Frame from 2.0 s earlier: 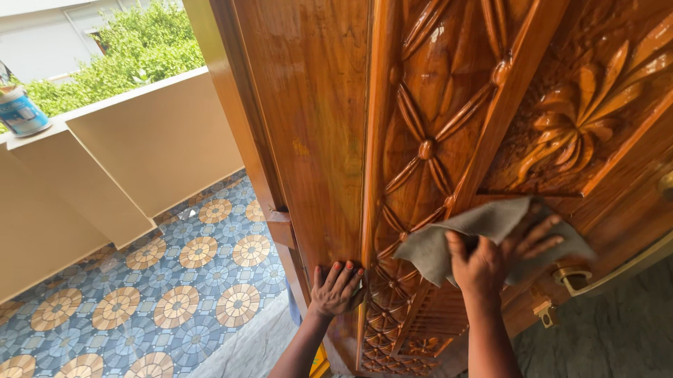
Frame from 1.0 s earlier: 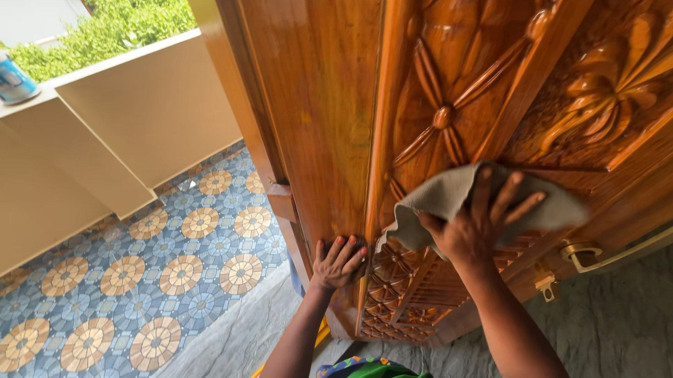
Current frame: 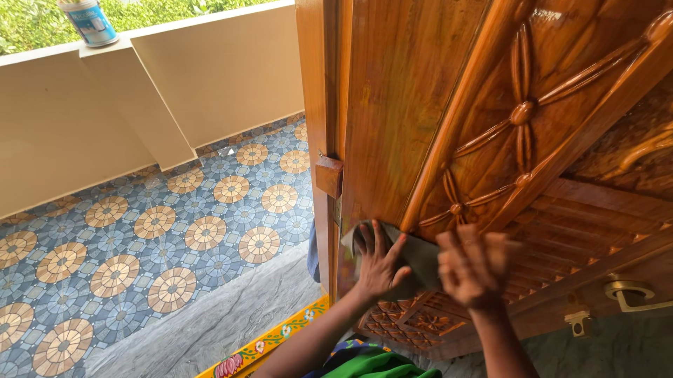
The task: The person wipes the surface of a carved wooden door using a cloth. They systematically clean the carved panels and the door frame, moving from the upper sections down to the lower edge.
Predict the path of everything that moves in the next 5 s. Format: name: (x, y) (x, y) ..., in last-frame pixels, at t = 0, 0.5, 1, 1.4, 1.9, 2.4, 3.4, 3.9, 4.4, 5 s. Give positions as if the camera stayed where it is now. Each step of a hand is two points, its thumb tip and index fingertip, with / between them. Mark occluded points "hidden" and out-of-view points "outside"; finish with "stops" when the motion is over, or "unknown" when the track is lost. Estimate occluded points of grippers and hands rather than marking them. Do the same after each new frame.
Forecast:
grey cloth: (397, 257) (407, 140) (438, 234) (421, 264) (448, 182) (441, 273) (383, 183) (379, 220) (449, 165) (437, 192)
left hand: (411, 266)/(401, 231) (480, 153)/(450, 97) (476, 254)/(490, 231) (446, 275)/(474, 274) (498, 184)/(479, 133) (463, 273)/(473, 252) (404, 161)/(397, 126) (410, 227)/(404, 193) (499, 185)/(503, 144) (418, 204)/(413, 168)
right hand: (446, 258)/(452, 234) (490, 248)/(521, 226) (491, 250)/(523, 227) (490, 258)/(518, 229) (488, 269)/(532, 233) (497, 286)/(513, 235) (455, 281)/(466, 261) (412, 232)/(435, 206) (432, 253)/(437, 240) (418, 218)/(438, 184)

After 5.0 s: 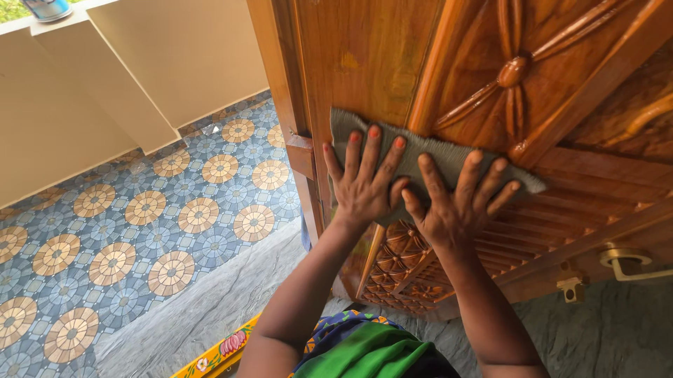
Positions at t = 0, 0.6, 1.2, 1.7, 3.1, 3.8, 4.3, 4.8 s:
grey cloth: (426, 163) (383, 214) (370, 236) (387, 265) (484, 201) (646, 238) (438, 245) (550, 264)
left hand: (406, 177)/(399, 138) (373, 221)/(363, 196) (366, 238)/(357, 222) (377, 271)/(374, 251) (422, 225)/(418, 192) (426, 232)/(433, 203) (423, 247)/(415, 199) (423, 234)/(412, 196)
right hand: (407, 191)/(427, 154) (377, 229)/(375, 205) (367, 249)/(365, 229) (386, 270)/(393, 255) (449, 189)/(480, 167) (573, 221)/(670, 204) (403, 244)/(428, 210) (537, 240)/(573, 224)

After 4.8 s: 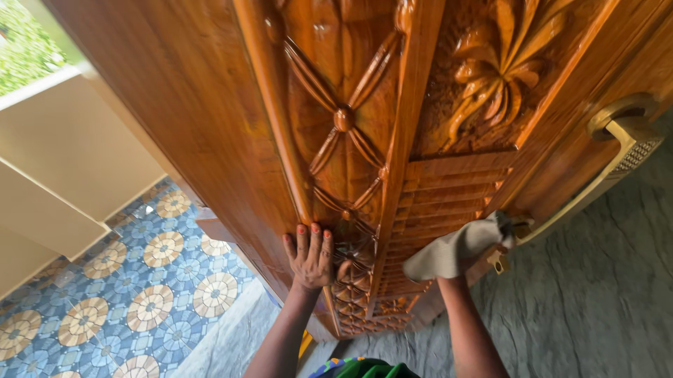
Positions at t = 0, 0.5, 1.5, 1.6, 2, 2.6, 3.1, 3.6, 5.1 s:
grey cloth: (461, 247) (477, 258) (303, 254) (305, 237) (323, 209) (288, 272) (304, 294) (327, 275) (346, 278)
left hand: (349, 258)/(326, 227) (351, 258)/(329, 227) (309, 270)/(278, 253) (297, 248)/(272, 236) (285, 224)/(267, 213) (283, 278)/(251, 276) (303, 298)/(273, 298) (331, 283)/(312, 263) (342, 288)/(341, 276)
right hand: (442, 229)/(466, 206) (446, 233)/(466, 222) (309, 271)/(303, 247) (309, 249)/(309, 223) (296, 230)/(283, 204) (275, 290)/(254, 277) (306, 304)/(287, 293) (337, 284)/(340, 263) (346, 286)/(340, 272)

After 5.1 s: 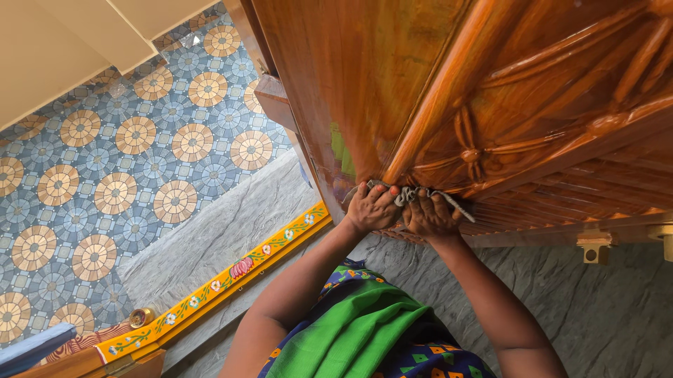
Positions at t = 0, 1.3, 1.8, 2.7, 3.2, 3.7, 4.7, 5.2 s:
grey cloth: (408, 200) (390, 195) (435, 125) (420, 184) (414, 155) (388, 165) (574, 154) (426, 137)
left hand: (398, 207)/(403, 195) (395, 213)/(379, 182) (408, 142)/(395, 105) (410, 195)/(410, 175) (398, 164)/(389, 137) (385, 172)/(370, 145) (538, 172)/(562, 132) (416, 149)/(405, 110)
right hand: (406, 207)/(409, 193) (397, 206)/(389, 188) (418, 144)/(435, 105) (415, 187)/(444, 172) (406, 169)/(412, 143) (389, 176)/(399, 149) (570, 170)/(658, 139) (421, 147)/(434, 110)

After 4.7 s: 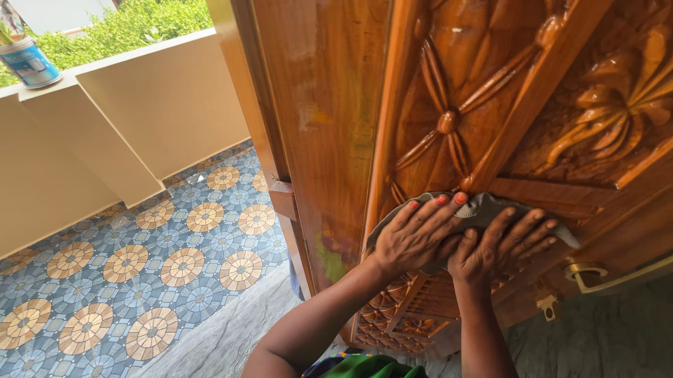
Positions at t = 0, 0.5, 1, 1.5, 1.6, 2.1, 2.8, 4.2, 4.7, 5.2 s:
grey cloth: (471, 220) (377, 218) (342, 262) (348, 289) (352, 289) (407, 237) (385, 286) (357, 252) (345, 302) (353, 294)
left hand: (455, 236)/(459, 206) (371, 228)/(360, 201) (334, 266)/(321, 247) (349, 302)/(331, 277) (354, 302)/(342, 277) (399, 259)/(389, 234) (379, 297)/(378, 279) (344, 273)/(330, 256) (329, 319)/(326, 299) (329, 316)/(327, 292)
right hand: (472, 232)/(512, 206) (373, 225)/(377, 198) (336, 270)/(332, 253) (346, 295)/(348, 277) (355, 297)/(363, 281) (403, 259)/(412, 227) (378, 297)/(378, 281) (342, 258)/(344, 238) (336, 302)/(328, 284) (350, 296)/(359, 274)

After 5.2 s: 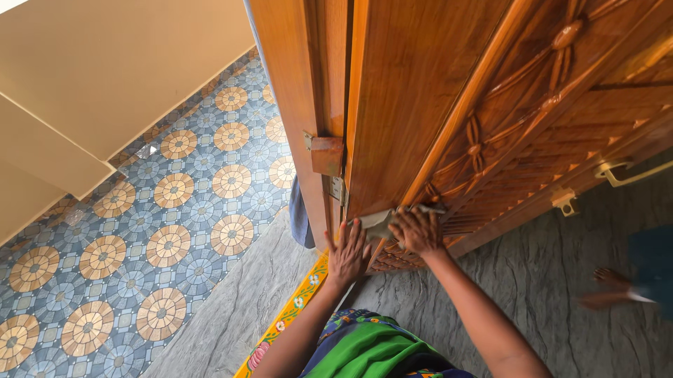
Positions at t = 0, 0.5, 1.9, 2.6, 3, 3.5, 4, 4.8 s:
grey cloth: (389, 223) (415, 178) (383, 176) (370, 222) (410, 142) (384, 201) (398, 215) (427, 227)
left hand: (370, 248)/(363, 227) (361, 214)/(341, 177) (327, 221)/(328, 199) (323, 227)/(327, 196) (326, 228)/(329, 200) (333, 231)/(336, 210) (356, 235)/(333, 204) (437, 226)/(406, 201)
right hand: (387, 225)/(391, 204) (385, 175)/(389, 155) (353, 177)/(364, 159) (357, 230)/(348, 213) (386, 155)/(414, 124) (361, 205)/(355, 189) (388, 221)/(386, 204) (418, 228)/(413, 215)

